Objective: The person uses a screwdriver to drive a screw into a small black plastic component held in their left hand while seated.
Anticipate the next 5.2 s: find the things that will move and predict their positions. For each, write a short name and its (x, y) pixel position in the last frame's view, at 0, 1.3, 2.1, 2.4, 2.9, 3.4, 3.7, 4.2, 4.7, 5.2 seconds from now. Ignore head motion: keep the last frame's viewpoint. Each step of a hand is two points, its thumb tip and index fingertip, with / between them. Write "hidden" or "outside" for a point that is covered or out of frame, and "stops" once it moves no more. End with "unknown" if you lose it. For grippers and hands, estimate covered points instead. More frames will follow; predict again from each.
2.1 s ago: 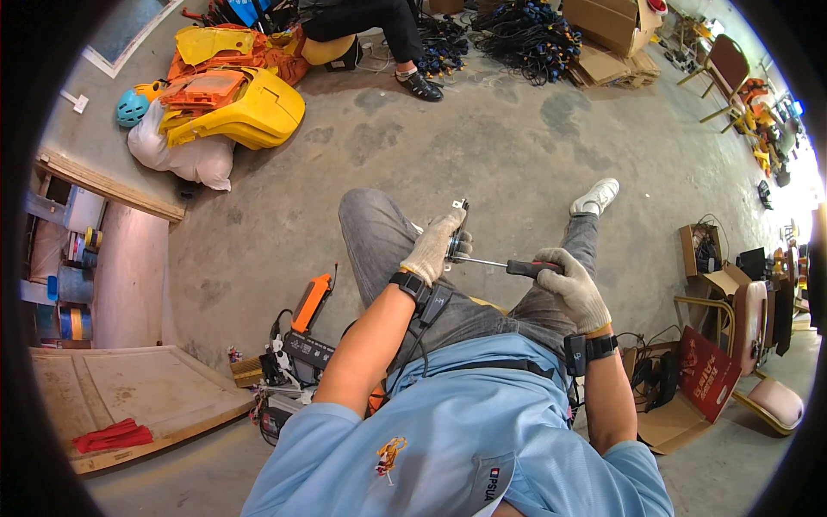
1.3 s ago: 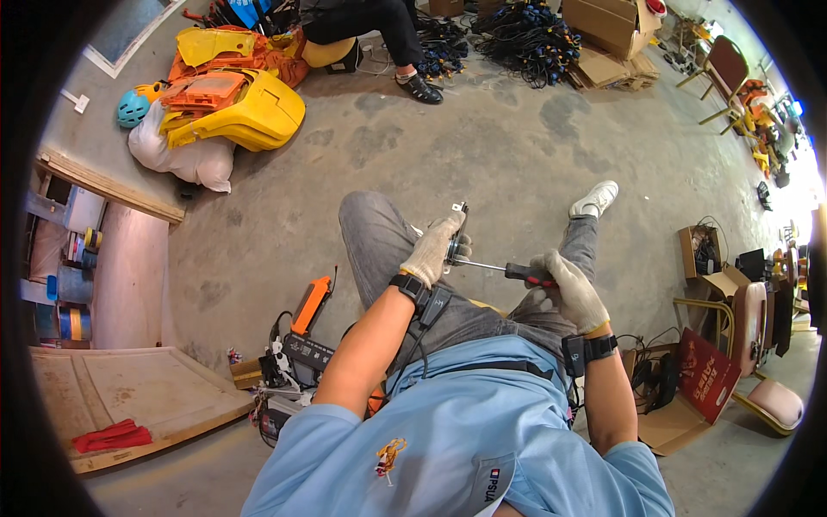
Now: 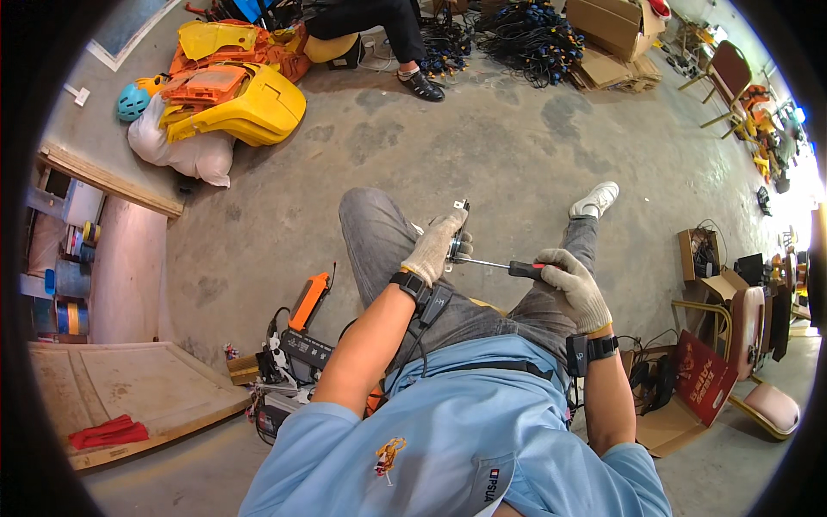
red and black screwdriver: (513, 268) (514, 268) (510, 248) (484, 259) (476, 262) (520, 243) (534, 238) (551, 238) (540, 230) (552, 236)
black plastic component with metal tabs: (456, 235) (453, 229) (473, 242) (476, 240) (475, 242) (466, 240) (459, 241) (464, 235) (483, 252) (496, 248)
left hand: (460, 211)/(464, 222) (469, 219)/(452, 223) (477, 215)/(480, 231) (482, 216)/(480, 244) (482, 219)/(483, 241) (470, 214)/(475, 230) (462, 214)/(468, 231) (461, 212)/(473, 225) (478, 221)/(502, 237) (482, 221)/(499, 236)
right hand: (546, 269)/(539, 258) (548, 270)/(543, 261) (494, 273)/(500, 261) (484, 271)/(488, 253) (485, 271)/(492, 259) (512, 262)/(514, 260) (521, 252)/(524, 257) (533, 247)/(534, 254) (521, 237)/(515, 229) (527, 245)/(521, 229)

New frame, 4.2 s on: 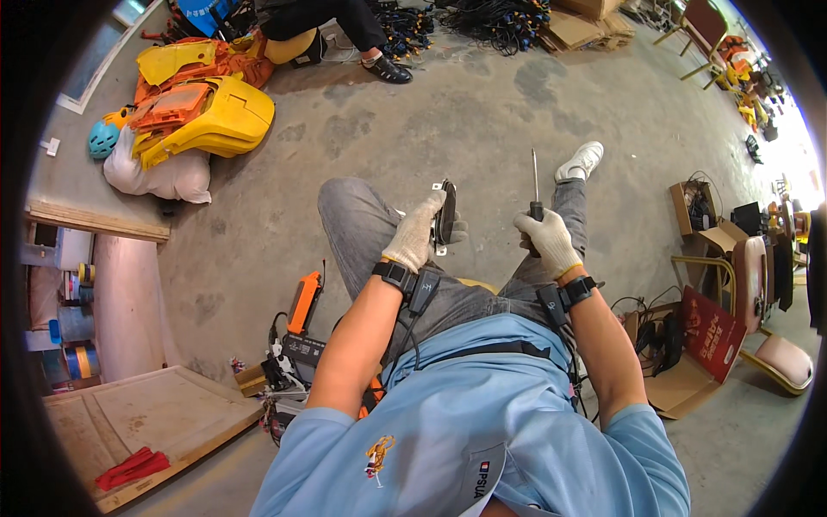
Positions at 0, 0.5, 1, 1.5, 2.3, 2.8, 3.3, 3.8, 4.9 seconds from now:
red and black screwdriver: (536, 207) (523, 200) (536, 205) (526, 211) (503, 221) (483, 230) (504, 218) (518, 228) (513, 235)
black plastic component with metal tabs: (445, 216) (467, 230) (479, 225) (473, 215) (462, 211) (451, 218) stops
left hand: (438, 193)/(453, 204) (456, 200)/(484, 212) (460, 199)/(482, 212) (442, 191)/(451, 187) (448, 190)/(458, 180) (440, 189)/(460, 184) (430, 182)/(456, 179) (439, 194)/(455, 186) (443, 189)/(458, 194)
right hand: (518, 218)/(521, 225) (504, 210)/(497, 203) (510, 217)/(503, 202) (507, 223)/(497, 213) (486, 237)/(478, 224) (471, 253)/(466, 242) (514, 241)/(506, 219) (539, 245)/(525, 225) (537, 243)/(518, 232)

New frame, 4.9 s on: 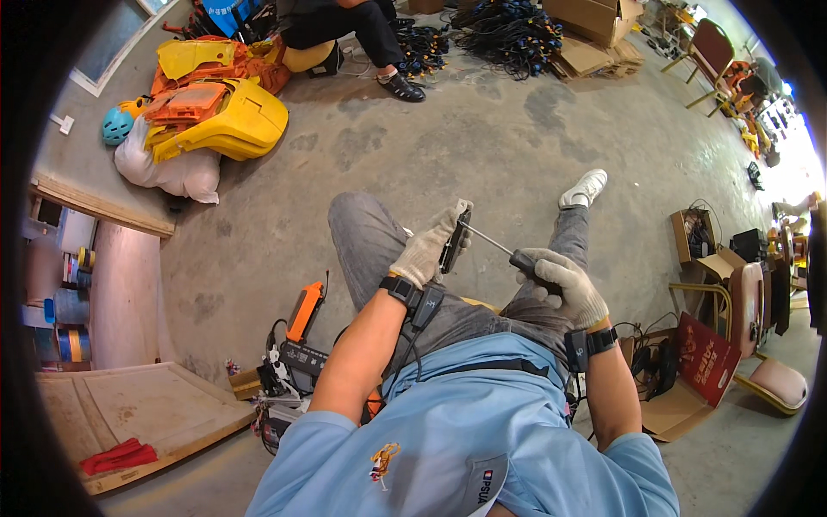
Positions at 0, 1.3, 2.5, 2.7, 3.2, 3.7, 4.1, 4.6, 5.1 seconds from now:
right hand: (540, 266)/(522, 254) (541, 256)/(530, 247) (553, 245)/(548, 233) (555, 243)/(548, 236) (557, 248)/(551, 233) (541, 252)/(534, 240) (548, 247)/(531, 251) (545, 254)/(534, 254) (552, 255)/(539, 258)

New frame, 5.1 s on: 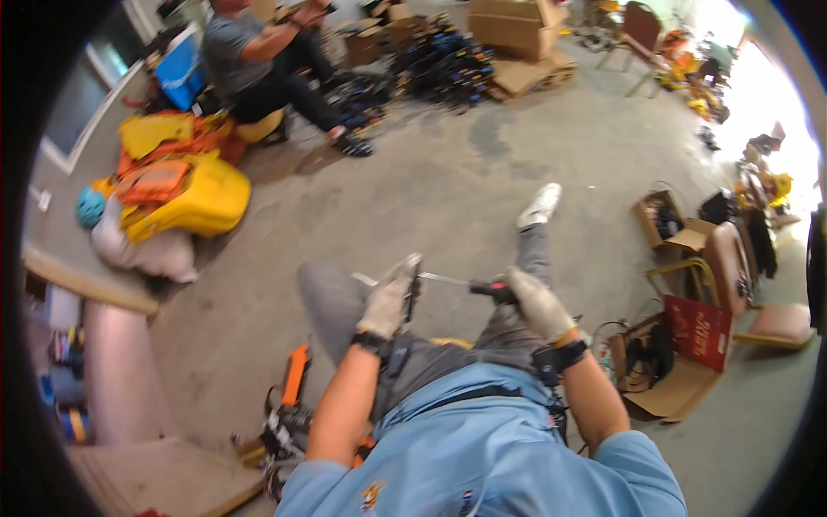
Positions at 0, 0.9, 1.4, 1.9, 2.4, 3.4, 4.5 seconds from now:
red and black screwdriver: (474, 287) (474, 279) (473, 278) (477, 279) (476, 279) (478, 275) (443, 281)
right hand: (506, 279)/(495, 285) (508, 272)/(499, 267) (510, 268)/(501, 262) (510, 275)/(500, 269) (513, 266)/(501, 266) (509, 277)/(505, 263) (425, 281)/(425, 268)

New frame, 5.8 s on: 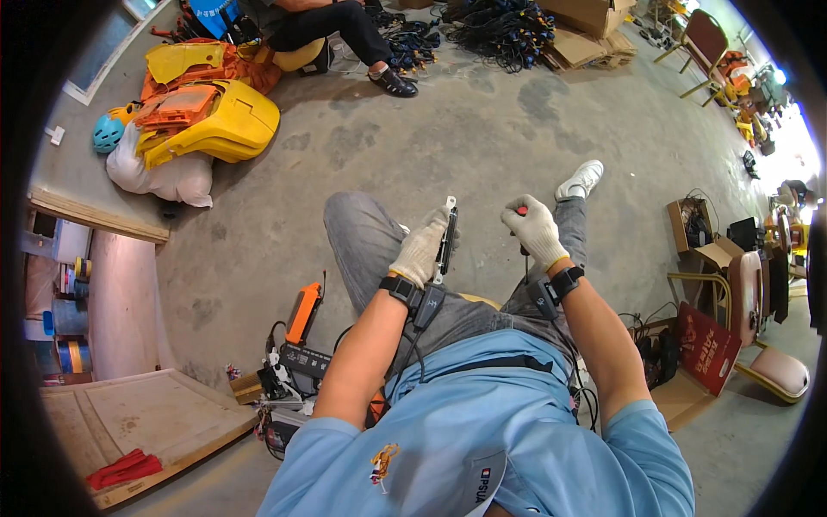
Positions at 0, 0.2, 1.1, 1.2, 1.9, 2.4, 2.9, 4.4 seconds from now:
red and black screwdriver: (525, 248) (528, 248) (538, 208) (550, 226) hidden hidden hidden hidden
left hand: (443, 212)/(454, 216) (440, 211)/(451, 215) (431, 209)/(450, 221) (434, 208)/(455, 219) stops
right hand: (502, 214)/(507, 213) (512, 210)/(514, 209) (512, 206)/(513, 194) (520, 228)/(517, 215) (714, 473)/(728, 474) (705, 475)/(716, 472) (709, 470)/(722, 461) (731, 432)/(744, 388)

